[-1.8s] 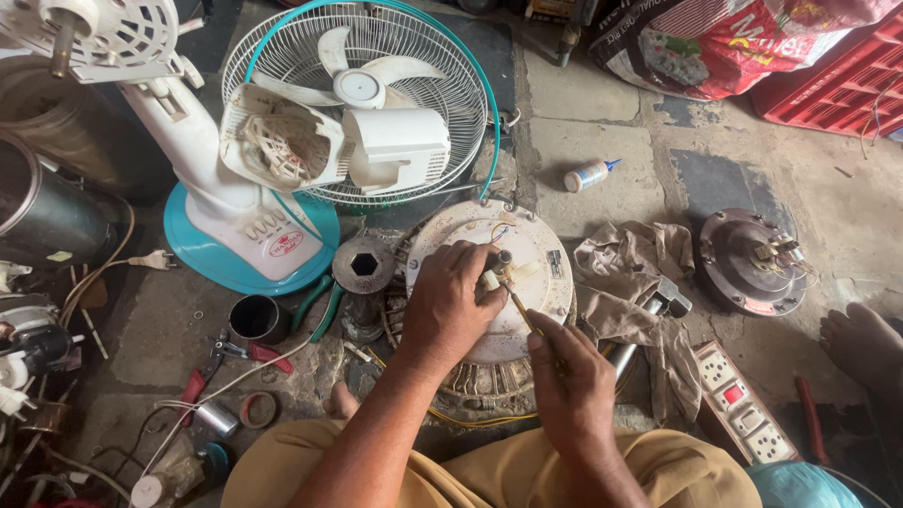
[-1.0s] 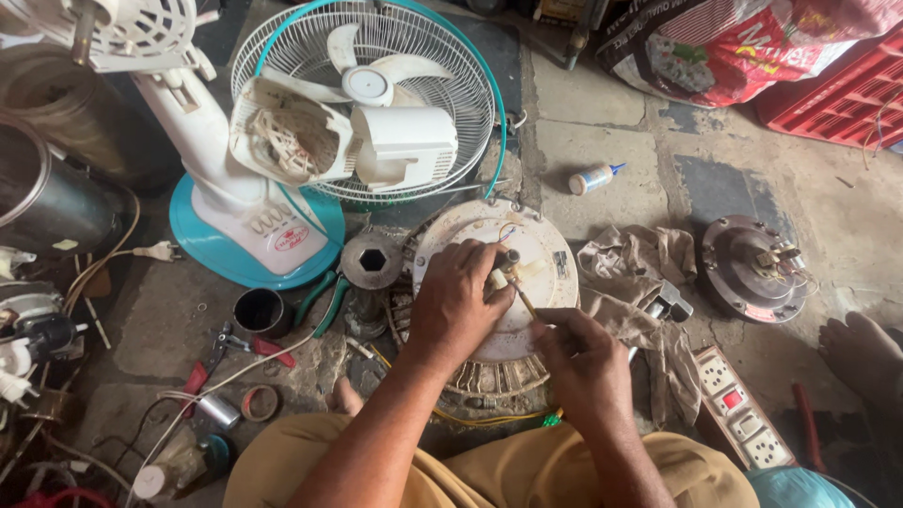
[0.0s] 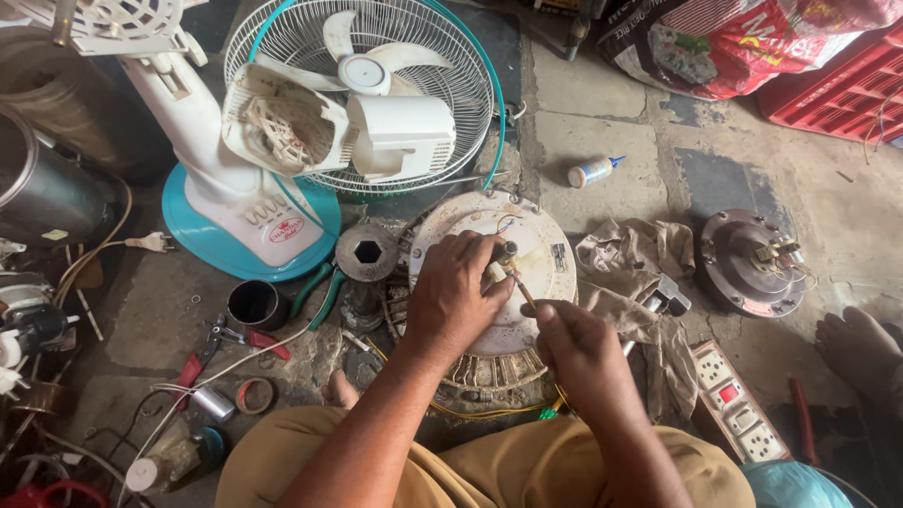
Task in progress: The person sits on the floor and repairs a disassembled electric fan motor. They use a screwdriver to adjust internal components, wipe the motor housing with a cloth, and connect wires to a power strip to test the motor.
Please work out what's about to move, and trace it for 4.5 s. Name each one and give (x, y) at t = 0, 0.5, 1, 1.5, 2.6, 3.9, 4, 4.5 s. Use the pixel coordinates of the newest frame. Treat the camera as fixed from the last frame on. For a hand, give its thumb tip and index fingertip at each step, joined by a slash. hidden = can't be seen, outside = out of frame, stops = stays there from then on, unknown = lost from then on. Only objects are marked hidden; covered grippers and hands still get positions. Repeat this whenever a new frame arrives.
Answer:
yellow-handled screwdriver: (538, 313) (536, 311) (539, 321) (562, 283) (543, 332) (537, 320) (532, 323) (526, 313)
left hand: (511, 282)/(497, 241) (509, 287)/(496, 249) (510, 282)/(496, 251) (506, 286)/(502, 261) (510, 283)/(499, 248) stops
right hand: (541, 309)/(522, 313) (541, 311)/(532, 308) (548, 302)/(521, 320) (534, 281)/(545, 255) (529, 333)/(536, 302) (543, 323)/(540, 310) (541, 319)/(541, 308) (529, 312)/(522, 323)

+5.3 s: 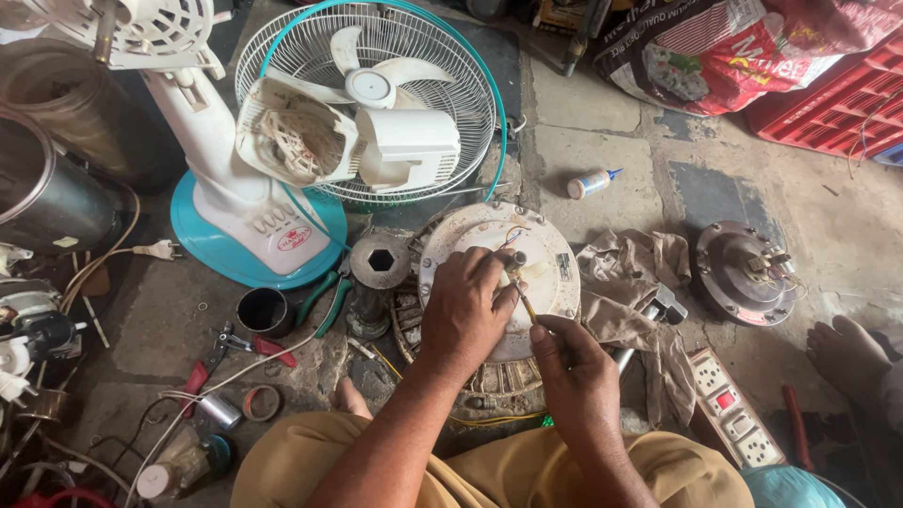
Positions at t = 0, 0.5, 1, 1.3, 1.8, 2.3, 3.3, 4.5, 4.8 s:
left hand: (516, 291)/(507, 254) (515, 290)/(509, 260) (513, 293)/(504, 260) (508, 291)/(496, 269) (510, 292)/(497, 267) (515, 293)/(498, 268) (514, 295)/(504, 258) stops

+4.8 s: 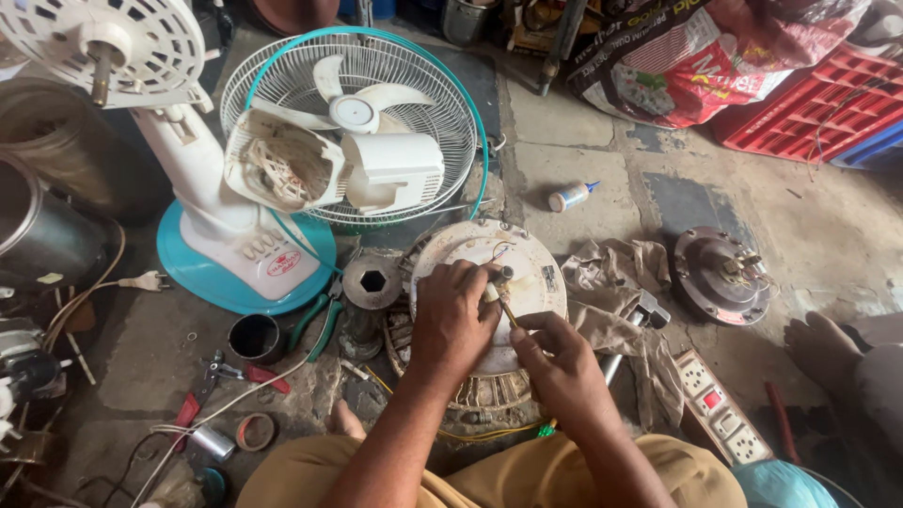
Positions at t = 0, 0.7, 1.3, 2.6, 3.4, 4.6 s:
yellow-handled screwdriver: (519, 333) (520, 334) (519, 334) (530, 331) (532, 327) (645, 416)
left hand: (494, 306)/(492, 271) (500, 305)/(488, 274) (496, 306)/(483, 278) (503, 301)/(490, 273) (502, 303)/(493, 280) (503, 295)/(477, 253)
right hand: (519, 336)/(517, 328) (532, 341)/(526, 330) (513, 336)/(520, 335) (539, 327)/(538, 346) (532, 335)/(532, 323) (649, 408)/(642, 400)

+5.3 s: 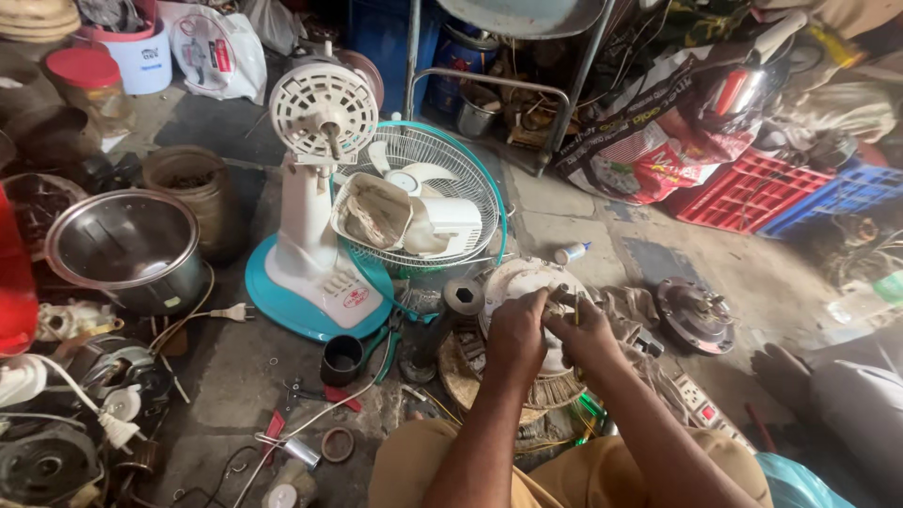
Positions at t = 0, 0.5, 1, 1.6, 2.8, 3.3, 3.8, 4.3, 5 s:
yellow-handled screwdriver: (576, 310) (592, 311) (683, 394) hidden (685, 347) (659, 372) (630, 399) hidden hidden
round white fan motor: (533, 313) (541, 317) (536, 311) (560, 308) stops
dirty beige cloth: (628, 322) (628, 322) (628, 322) (644, 329) (654, 338) (651, 350) (642, 338) (641, 328) (646, 341)
left hand: (537, 314)/(548, 291) (532, 308)/(547, 288) (522, 316)/(522, 284) (490, 404)/(499, 380) (607, 445)/(579, 408) (624, 394)/(612, 385) (561, 335)/(561, 327) (602, 295)/(569, 288) (504, 412)/(504, 393)
right hand: (540, 310)/(550, 298) (594, 319)/(584, 304) (663, 365)/(657, 365) (581, 333)/(588, 332) (649, 326)/(641, 332) (612, 355)/(618, 357) (632, 362)/(609, 342) (599, 374)/(588, 364) (626, 322)/(626, 332)

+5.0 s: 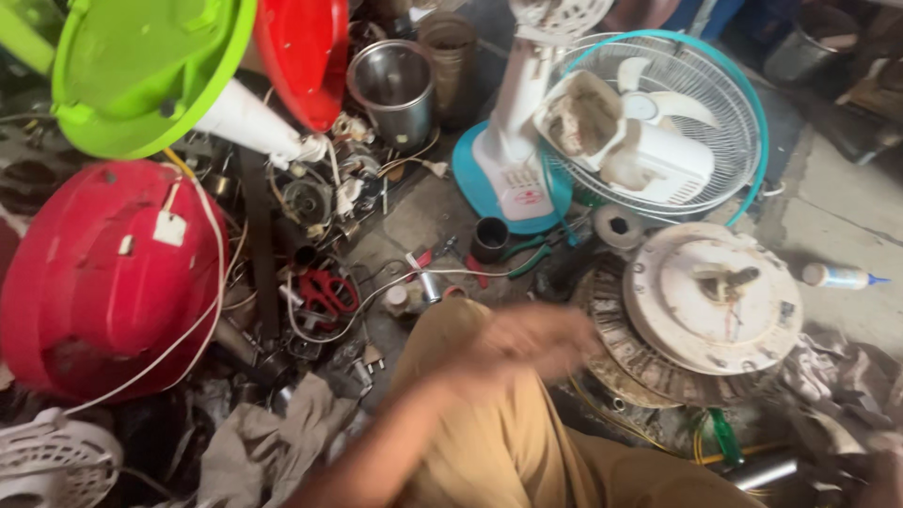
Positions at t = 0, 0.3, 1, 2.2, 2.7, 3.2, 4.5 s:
round white fan motor: (713, 298) (713, 298) (713, 298) (713, 298) (713, 298) (691, 286) (666, 307)
silver cylindrical capacitor: (429, 286) (429, 286) (610, 339) (687, 298) (696, 284) (720, 284) (720, 284)
dirty beige cloth: (840, 395) (840, 395) (840, 395) (840, 395) (840, 395) (756, 418) (755, 309)
left hand: (572, 362)/(586, 348) (409, 260)/(400, 222) (552, 392)/(571, 381) (639, 300)/(666, 282) (635, 304)/(665, 280) (600, 295)/(610, 258) (602, 297)/(582, 268)
right hand: (844, 415)/(837, 427) (867, 435)/(852, 447) (631, 425)/(619, 398) (646, 366)/(682, 334) (647, 339)/(681, 303) (751, 417)/(795, 401) (687, 281)/(680, 271)

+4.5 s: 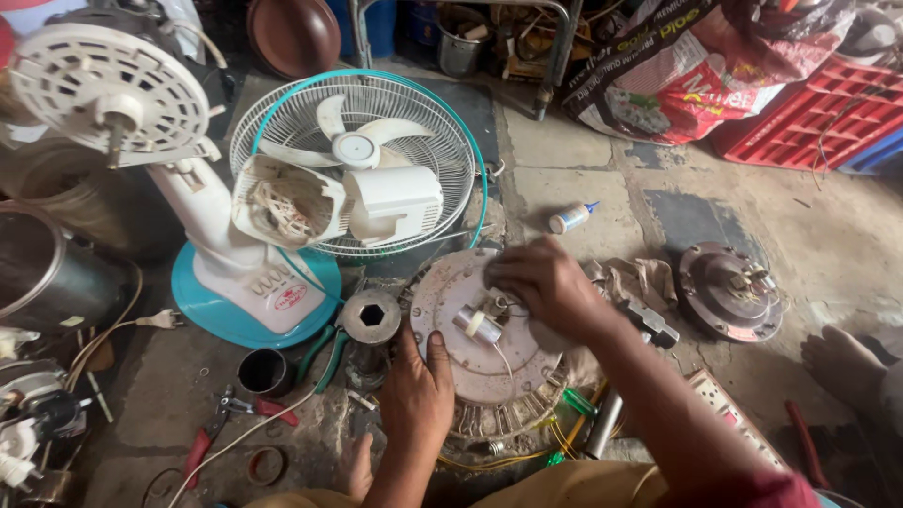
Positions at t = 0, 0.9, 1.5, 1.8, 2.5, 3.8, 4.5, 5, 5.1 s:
round white fan motor: (487, 325) (487, 317) (495, 317) (502, 322) (502, 314) (492, 325) stops
dirty beige cloth: (543, 310) (627, 374) (581, 312) (577, 323) (596, 343) (637, 362) (505, 312) (504, 349) (504, 355)
left hand: (437, 337)/(407, 315) (425, 335)/(417, 334) (435, 327)/(424, 315) (445, 328)/(426, 311) (449, 330)/(430, 318) (501, 439)/(483, 402) (459, 318)/(458, 318) (486, 369)/(473, 337) (487, 368)/(477, 344)
right hand: (490, 285)/(481, 278) (607, 352)/(611, 302) (585, 227)/(591, 221) (517, 283)/(494, 253) (597, 320)/(585, 295) (652, 365)/(637, 344) (547, 345)/(531, 318) (539, 361)/(528, 336) (531, 360)/(526, 332)

